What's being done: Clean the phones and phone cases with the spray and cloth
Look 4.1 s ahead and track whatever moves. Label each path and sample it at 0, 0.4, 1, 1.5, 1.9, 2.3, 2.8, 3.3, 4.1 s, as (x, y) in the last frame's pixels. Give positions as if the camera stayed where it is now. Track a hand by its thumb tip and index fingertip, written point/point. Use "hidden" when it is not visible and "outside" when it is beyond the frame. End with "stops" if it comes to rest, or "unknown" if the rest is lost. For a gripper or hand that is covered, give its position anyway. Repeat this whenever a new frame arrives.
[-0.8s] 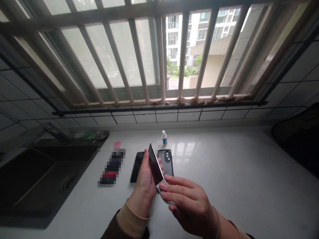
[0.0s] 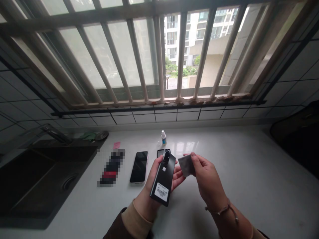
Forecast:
dark gray phone with barcode sticker: (164, 178) (172, 186) (164, 179) (161, 172) (164, 179) (159, 174) (163, 178) (159, 176) (154, 172)
gray cleaning cloth: (186, 165) (180, 156) (163, 171) (167, 186) (164, 170) (151, 200) (187, 156) (164, 172) (177, 171)
left hand: (165, 156)/(179, 160) (175, 162)/(185, 167) (163, 156)/(175, 160) (160, 154)/(172, 156) (164, 156)/(174, 159) (157, 153)/(170, 154) (162, 155)/(176, 159) (158, 154)/(168, 156) (153, 154)/(165, 151)
right hand: (192, 154)/(183, 156) (185, 159)/(181, 153) (168, 180)/(159, 175) (174, 179)/(166, 178) (172, 180)/(163, 170) (160, 215)/(148, 210) (191, 156)/(185, 152) (169, 184)/(160, 176) (179, 171)/(171, 168)

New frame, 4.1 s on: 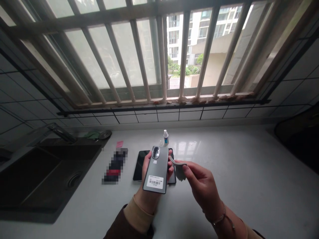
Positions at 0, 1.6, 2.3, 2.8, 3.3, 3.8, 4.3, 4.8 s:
dark gray phone with barcode sticker: (157, 170) (153, 167) (157, 168) (178, 165) (184, 162) (179, 164) (177, 168) (177, 170)
gray cleaning cloth: (179, 169) hidden (179, 141) stops
black phone case: (172, 170) (172, 170) (172, 170) (172, 170) (166, 168) (173, 179) (168, 168) (172, 170)
left hand: (156, 152)/(167, 149) (148, 151)/(161, 148) (153, 150)/(160, 150) (167, 157)/(169, 150) (157, 167)/(161, 159) (171, 167)/(165, 153) (172, 163)/(166, 152) (172, 158)/(173, 156)

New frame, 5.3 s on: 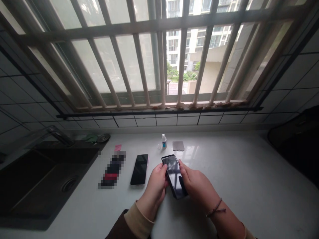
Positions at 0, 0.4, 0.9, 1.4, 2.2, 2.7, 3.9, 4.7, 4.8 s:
dark gray phone with barcode sticker: (175, 177) (167, 165) (167, 169) (169, 173) (168, 162) (169, 158) (179, 174) (176, 176) (176, 176)
black phone case: (174, 176) (168, 165) (168, 169) (170, 173) (168, 162) (170, 158) (179, 174) (176, 176) (176, 175)
left hand: (170, 163)/(171, 163) (160, 157)/(161, 154) (154, 154)/(156, 155) (157, 154)/(161, 156) (153, 153)/(158, 155) (156, 154)/(161, 154) (164, 161)/(164, 165) (147, 165)/(140, 160) (149, 164)/(141, 158)
right hand: (181, 167)/(178, 163) (183, 162)/(184, 182) (186, 161)/(189, 180) (184, 162)/(197, 176) (185, 161)/(186, 179) (187, 158)/(184, 177) (182, 161)/(180, 162) (179, 167)/(182, 159) (180, 168)/(182, 161)

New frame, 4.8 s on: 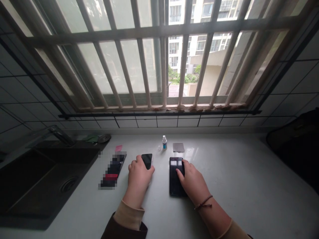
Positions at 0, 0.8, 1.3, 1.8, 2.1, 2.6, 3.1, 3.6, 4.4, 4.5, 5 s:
black phone in clear case: (144, 167) (175, 181) (172, 183) (166, 167) (167, 167) (162, 162) (165, 162) (167, 160) (163, 166) (161, 166) (159, 169)
left hand: (150, 165)/(142, 159) (171, 165)/(169, 159) (162, 159)/(165, 168) (153, 154)/(156, 160) (153, 155)/(154, 162) (146, 153)/(151, 159) (147, 153)/(153, 160) (157, 156)/(160, 157) (159, 156)/(163, 160) (168, 161)/(161, 158) (166, 164)/(156, 160)
right hand: (180, 169)/(182, 162) (184, 159)/(175, 165) (178, 164)/(169, 178) (182, 163)/(179, 184) (182, 162)/(181, 183) (176, 166)/(171, 185) (174, 168)/(178, 186) (170, 173)/(166, 192) (171, 170)/(168, 164) (169, 174)/(167, 164) (169, 179)/(163, 170)

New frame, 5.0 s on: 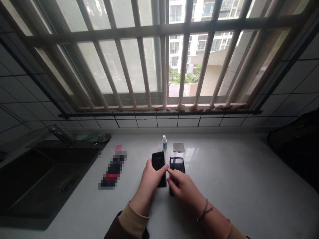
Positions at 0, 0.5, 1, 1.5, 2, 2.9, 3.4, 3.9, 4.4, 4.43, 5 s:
dark gray phone with barcode sticker: (177, 173) (175, 175) (176, 175) (178, 174) (176, 182) stops
black phone case: (177, 173) (175, 175) (176, 175) (178, 174) (176, 182) stops
black phone in clear case: (159, 169) (155, 170) (156, 172) (157, 172) (155, 179) stops
small spray bottle with blue label: (165, 143) (165, 143) (165, 143) (165, 143) (165, 143) (177, 168) (177, 168) (176, 169) (175, 172) (175, 172) (177, 169)
small clear bottle cap: (160, 147) (160, 147) (160, 147) (160, 147) (160, 147) (160, 147) (161, 151) (163, 156) (166, 163) (166, 163) (169, 158)
left hand: (166, 164)/(156, 160) (159, 167)/(151, 164) (161, 169)/(151, 167) (161, 170)/(150, 167) (165, 147)/(161, 143) (180, 163)/(180, 163) (162, 149)/(163, 145) (164, 152)/(163, 152) (169, 163)/(168, 163) (169, 163)/(168, 163) (172, 165)/(171, 156)
right hand: (169, 179)/(163, 170) (171, 178)/(172, 168) (174, 179)/(174, 169) (175, 177)/(176, 168) (174, 171)/(176, 166) (175, 169)/(173, 160) (174, 168)/(174, 163) (173, 169)/(173, 164) (170, 173)/(170, 166) (170, 173)/(170, 166) (172, 171)/(175, 162)

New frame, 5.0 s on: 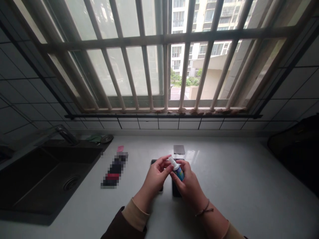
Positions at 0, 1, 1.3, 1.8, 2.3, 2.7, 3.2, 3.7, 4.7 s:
small spray bottle with blue label: (177, 170) (161, 144) stops
small clear bottle cap: (170, 159) (161, 139) stops
left hand: (173, 166)/(172, 157) (164, 145)/(164, 143) (164, 149)/(164, 145) (163, 151)/(159, 142) (120, 184)/(110, 176) (114, 183)/(111, 178) stops
right hand: (172, 172)/(176, 163) (171, 175)/(179, 157) (172, 174)/(178, 157) (173, 174)/(178, 157) (174, 173)/(179, 157) (174, 173)/(180, 157) (178, 169)/(178, 165) (178, 169)/(177, 171) (177, 169)/(177, 171)

